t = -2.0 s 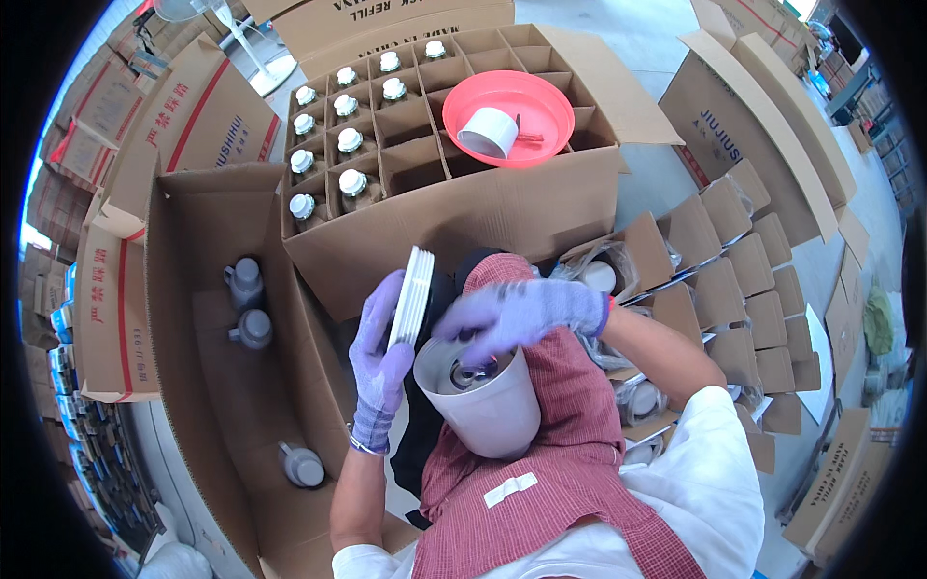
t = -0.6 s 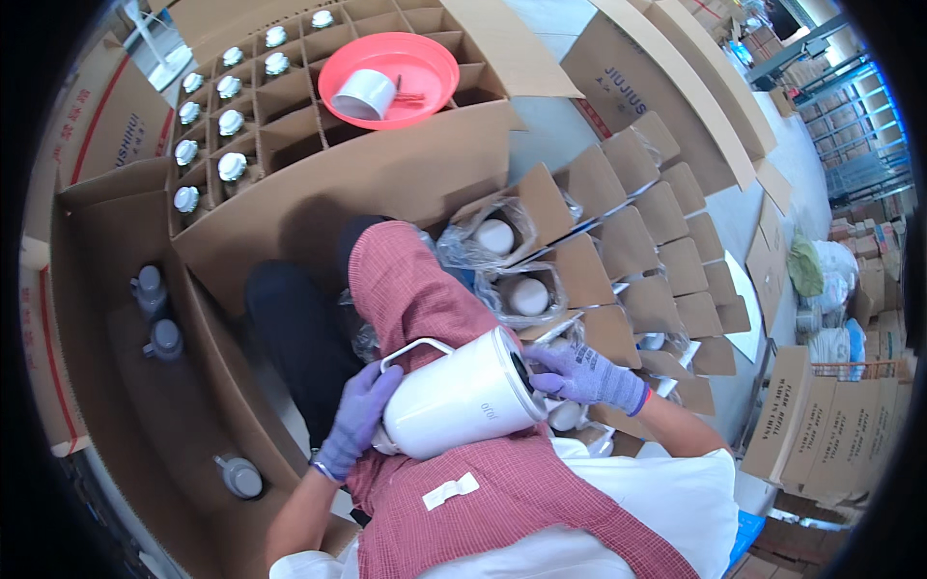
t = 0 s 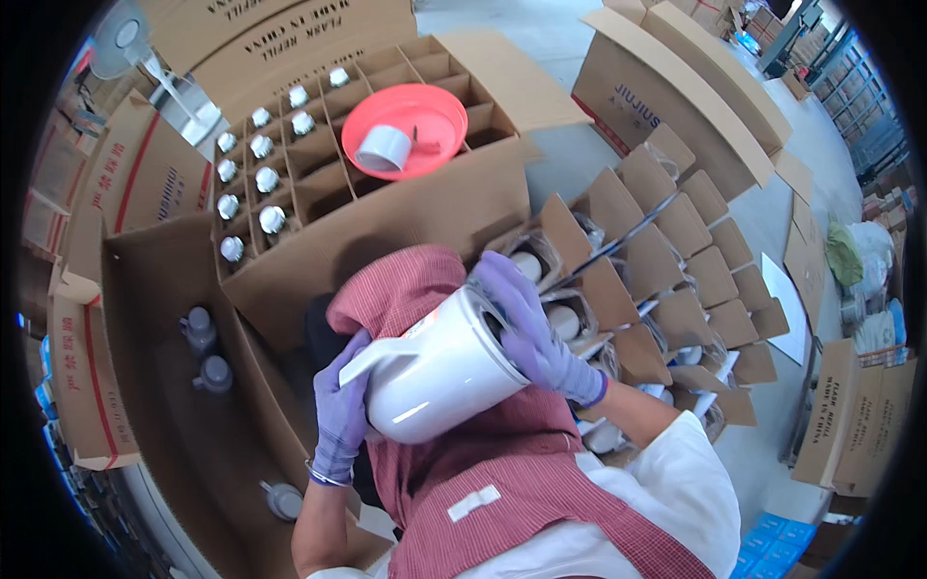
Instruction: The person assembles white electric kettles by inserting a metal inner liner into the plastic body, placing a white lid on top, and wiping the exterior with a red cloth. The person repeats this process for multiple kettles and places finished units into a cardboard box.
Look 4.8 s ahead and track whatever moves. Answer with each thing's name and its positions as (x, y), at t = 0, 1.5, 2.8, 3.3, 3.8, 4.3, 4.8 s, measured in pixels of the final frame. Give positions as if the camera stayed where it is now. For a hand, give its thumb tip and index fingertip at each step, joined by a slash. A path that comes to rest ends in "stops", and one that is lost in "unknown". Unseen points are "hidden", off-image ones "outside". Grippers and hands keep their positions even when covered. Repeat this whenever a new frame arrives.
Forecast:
white kettle body with handle: (442, 369) (369, 327) (277, 217) (252, 241) (309, 322) (321, 348) (333, 364)
round white base with black center: (495, 330) (420, 284) hidden (212, 193) (330, 277) (360, 319) (378, 340)
white cup-shaped lid: (384, 149) (384, 149) (367, 241) (332, 317) hidden hidden hidden
red two-pronged wrench: (424, 146) (424, 146) (424, 146) (391, 151) (349, 219) (391, 336) (387, 334)
left hand: (376, 365)/(378, 338) (295, 308)/(316, 300) (288, 275)/(306, 245) (244, 303)/(248, 273) (246, 315)/(271, 316) (266, 319)/(290, 323) (278, 330)/(297, 330)
right hand: (497, 335)/(475, 291) (424, 352)/(377, 228) (386, 255)/(396, 208) (396, 159)/(397, 145) (364, 224)/(348, 215) (406, 341)/(362, 316) (390, 340)/(364, 321)

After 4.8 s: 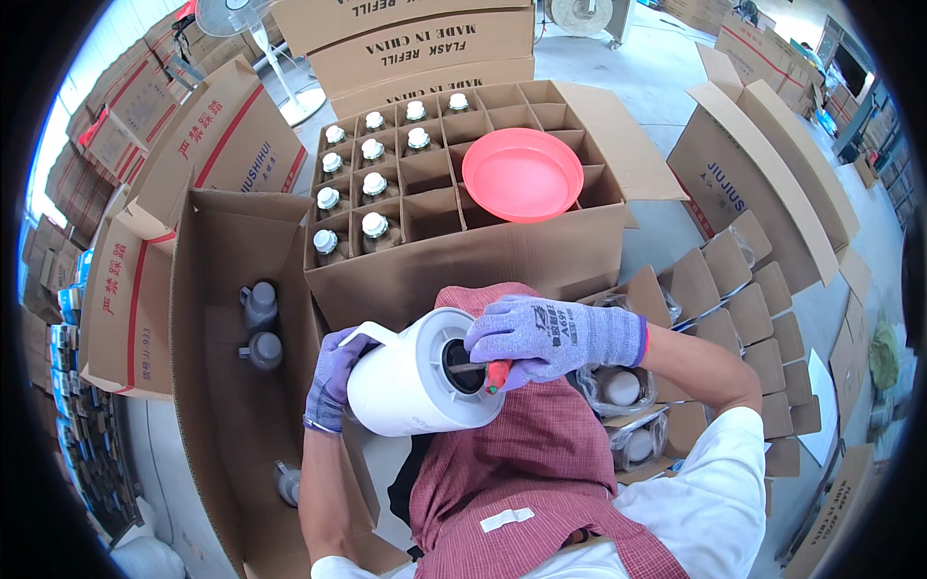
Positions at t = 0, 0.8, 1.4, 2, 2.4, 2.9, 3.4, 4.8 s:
white kettle body with handle: (413, 379) (427, 354) (484, 360) (437, 359) (454, 385) (483, 359) (475, 406) (475, 406)
round white base with black center: (461, 366) (464, 323) (557, 334) (466, 303) (494, 364) (533, 309) (465, 356) (465, 356)
red two-pronged wrench: (497, 369) (556, 325) (530, 296) (538, 289) (577, 368) (530, 266) (541, 186) (541, 186)
left hand: (366, 333)/(383, 337) (355, 324)/(380, 332) (390, 359)/(394, 333) (361, 322)/(396, 300) (382, 330)/(405, 338) (397, 358)/(404, 339) (327, 359)/(349, 355) (416, 303)/(423, 285)
right hand: (494, 374)/(474, 351) (532, 323)/(520, 310) (510, 298)/(508, 322) (528, 301)/(510, 288) (559, 357)/(535, 356) (520, 290)/(521, 289) (504, 225)/(505, 208) (504, 298)/(507, 261)

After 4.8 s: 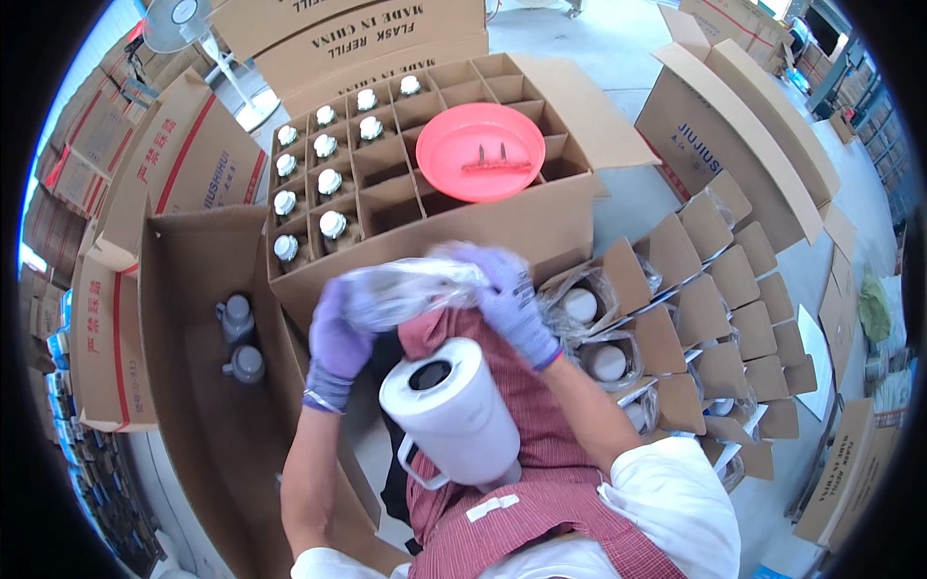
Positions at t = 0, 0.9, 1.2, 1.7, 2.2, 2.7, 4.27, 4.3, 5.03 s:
white kettle body with handle: (453, 417) (488, 429) (529, 358) (744, 238) (841, 404) (811, 400) hidden hidden hidden
white cup-shaped lid: (501, 476) (520, 449) (529, 434) hidden hidden hidden hidden hidden hidden
clear plastic bag: (410, 289) (462, 381) (487, 280) (704, 263) (835, 412) (811, 407) hidden hidden hidden
left hand: (376, 306)/(382, 286) (413, 452)/(408, 422) (388, 366)/(397, 316) (606, 440)/(626, 426) (487, 317)/(495, 299) (469, 334)/(478, 313) (210, 416)/(205, 405) (220, 429)/(216, 422) (307, 468)/(291, 455)
right hand: (469, 288)/(467, 249) (513, 459)/(509, 430) (526, 458)/(556, 379) (655, 358)/(693, 330) (831, 425)/(854, 427) (829, 382)/(836, 377) (764, 337)/(772, 313) (770, 331)/(778, 307) (610, 240)/(589, 203)

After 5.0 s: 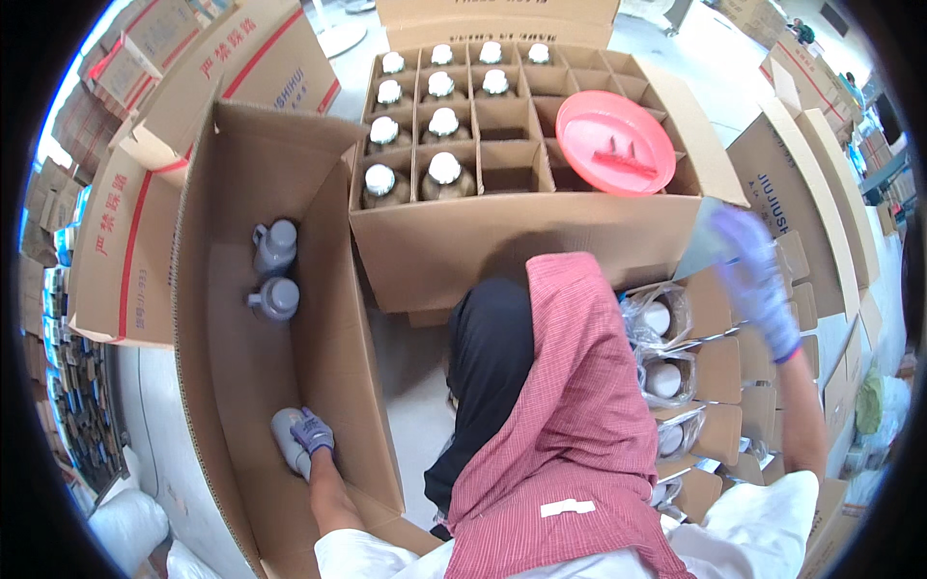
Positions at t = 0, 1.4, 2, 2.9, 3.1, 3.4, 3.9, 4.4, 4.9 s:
white kettle body with handle: (293, 437) (509, 320) (541, 329) (554, 420) (549, 421) (553, 421) (564, 396) stops
round white base with black center: hidden hidden (558, 260) (568, 378) (563, 384) (566, 379) (533, 298) (540, 172) (540, 172)
white cup-shaped lid: hidden (679, 176) (637, 166) stops
shiny silver inner liner: (495, 84) (495, 84) (495, 84) (495, 84) (495, 84) (495, 84) (495, 84) (504, 91) (513, 68)
left hand: (316, 418)/(301, 401) (508, 387)/(530, 377) (464, 293)/(473, 258) (505, 366)/(520, 354) (490, 355)/(513, 339) (501, 367)/(505, 324) (501, 308)/(485, 232) (538, 211)/(550, 238) (452, 142)/(483, 130)
right hand: (735, 272)/(730, 233) (683, 213)/(710, 154) (547, 417)/(539, 404) (612, 381)/(610, 369) (617, 396)/(612, 372) (619, 382)/(616, 337) (576, 276)/(569, 243) (494, 94)/(506, 79) (533, 83)/(520, 29)

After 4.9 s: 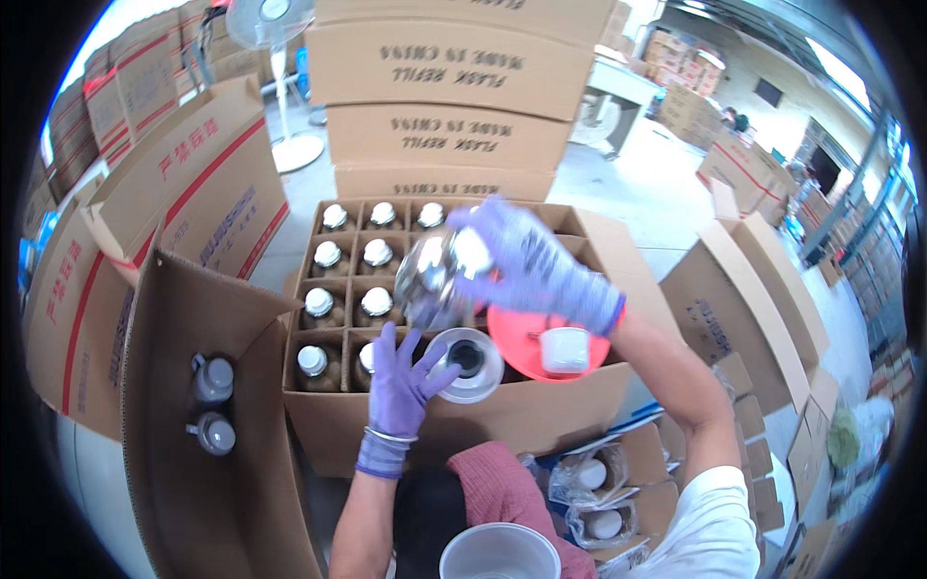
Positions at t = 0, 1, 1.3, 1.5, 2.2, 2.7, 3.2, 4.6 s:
white kettle body with handle: (500, 556) (481, 563) (463, 561) (456, 560) (482, 554) (489, 566) outside outside
round white base with black center: (463, 363) (463, 363) (463, 363) (463, 363) (463, 363) (463, 363) (445, 358) (445, 484)
shiny silver inner liner: (442, 275) (456, 563) hidden hidden hidden (482, 549) (497, 578) (497, 578)
left hand: (379, 344)/(412, 322) (439, 564)/(416, 511) (398, 541)/(390, 513) (422, 532)/(424, 505) (432, 533)/(437, 499) (464, 569)/(487, 524) (430, 496)/(433, 467) (411, 519)/(438, 474)
right hand: (462, 289)/(453, 227) (554, 573)/(553, 548) outside/(551, 563) outside/(556, 539) outside/(601, 530) (556, 576)/(553, 551) (460, 375)/(426, 352) (495, 516)/(504, 465)

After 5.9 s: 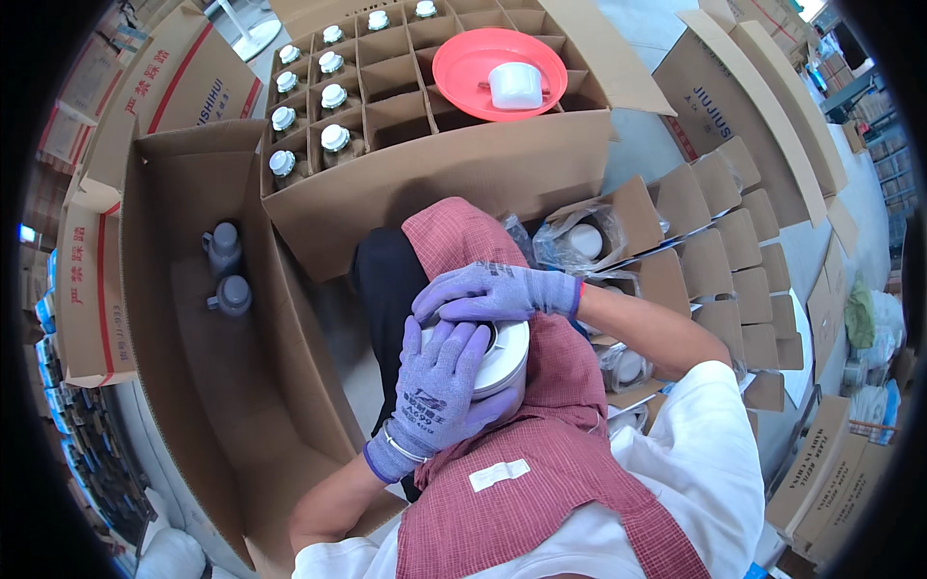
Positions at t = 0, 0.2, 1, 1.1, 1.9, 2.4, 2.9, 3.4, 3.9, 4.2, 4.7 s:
white kettle body with handle: (490, 379) (494, 397) (518, 406) (494, 405) (496, 369) (295, 416) (410, 271) (452, 258) (351, 111) (350, 112) (380, 137)
round white base with black center: (478, 340) (465, 364) (562, 396) (574, 400) (577, 346) (366, 380) hidden hidden hidden hidden hidden
white cup-shaped lid: (516, 85) (516, 85) (516, 85) (516, 85) (516, 85) (516, 85) (516, 85) (516, 85) (499, 85) (470, 141) (473, 160)
left hand: (501, 393)/(483, 331) (495, 390)/(476, 332) (474, 350)/(476, 345) (475, 351)/(480, 349) (410, 336)/(423, 331) (209, 370)/(217, 356) (333, 277)/(338, 257) (356, 247)/(367, 224) (322, 178)/(352, 148) (343, 165)/(371, 141) (375, 193)/(404, 165)
right hand: (448, 319)/(423, 318) (437, 355)/(415, 333) (566, 405)/(547, 361) (552, 441)/(515, 397) (555, 356)/(524, 301) (367, 429)/(295, 346) (463, 203)/(445, 171) (516, 200)/(492, 151) (481, 97)/(522, 57) (473, 172)/(448, 114) (488, 187)/(508, 134)

